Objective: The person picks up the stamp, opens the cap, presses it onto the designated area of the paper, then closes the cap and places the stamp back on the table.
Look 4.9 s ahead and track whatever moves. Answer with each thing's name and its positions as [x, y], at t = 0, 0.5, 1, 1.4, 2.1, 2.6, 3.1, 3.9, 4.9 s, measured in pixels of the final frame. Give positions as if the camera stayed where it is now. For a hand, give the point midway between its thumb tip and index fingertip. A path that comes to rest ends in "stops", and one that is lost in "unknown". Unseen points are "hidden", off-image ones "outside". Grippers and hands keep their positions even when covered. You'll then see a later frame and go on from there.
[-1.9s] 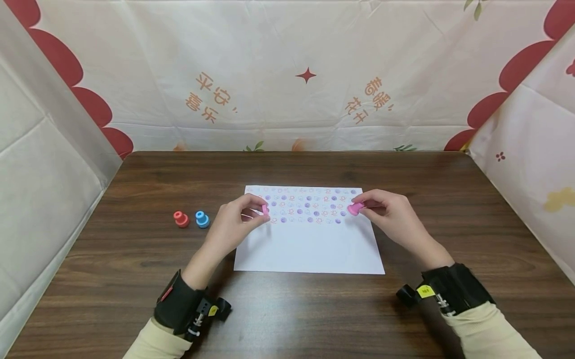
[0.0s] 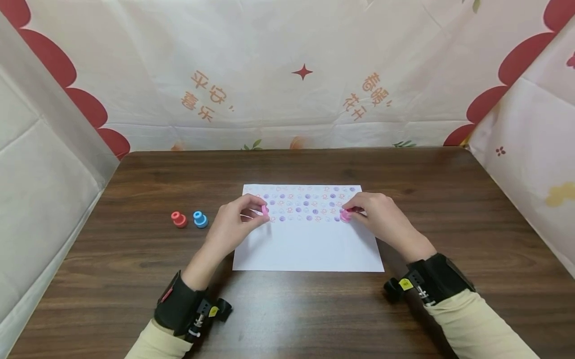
pink stamp: [346, 215] [346, 215] [352, 198] [344, 196] [319, 209] [312, 213] [311, 215] [272, 203] [195, 193]
pink stamp cap: [265, 209] [268, 210] [270, 211] [282, 209] [299, 214] [301, 214] [301, 215] [272, 208] [199, 197]
left hand: [276, 212] [279, 212] [280, 213] [293, 211] [310, 215] [313, 216] [313, 216] [282, 206] [209, 195]
right hand: [356, 214] [357, 214] [364, 197] [356, 194] [333, 209] [327, 214] [324, 215] [328, 217] [341, 215]

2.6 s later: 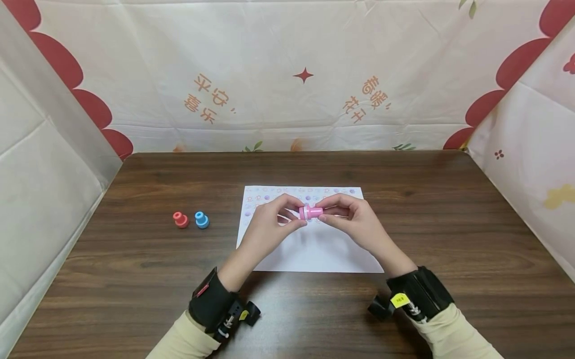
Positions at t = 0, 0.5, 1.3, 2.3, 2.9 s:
pink stamp: [314, 212] [312, 214] [273, 203] [197, 192] [196, 202]
pink stamp cap: [302, 213] [303, 214] [273, 207] [201, 197] [198, 207]
left hand: [314, 215] [314, 215] [283, 205] [210, 195] [207, 203]
right hand: [328, 213] [325, 214] [329, 216] [341, 214] [342, 214]

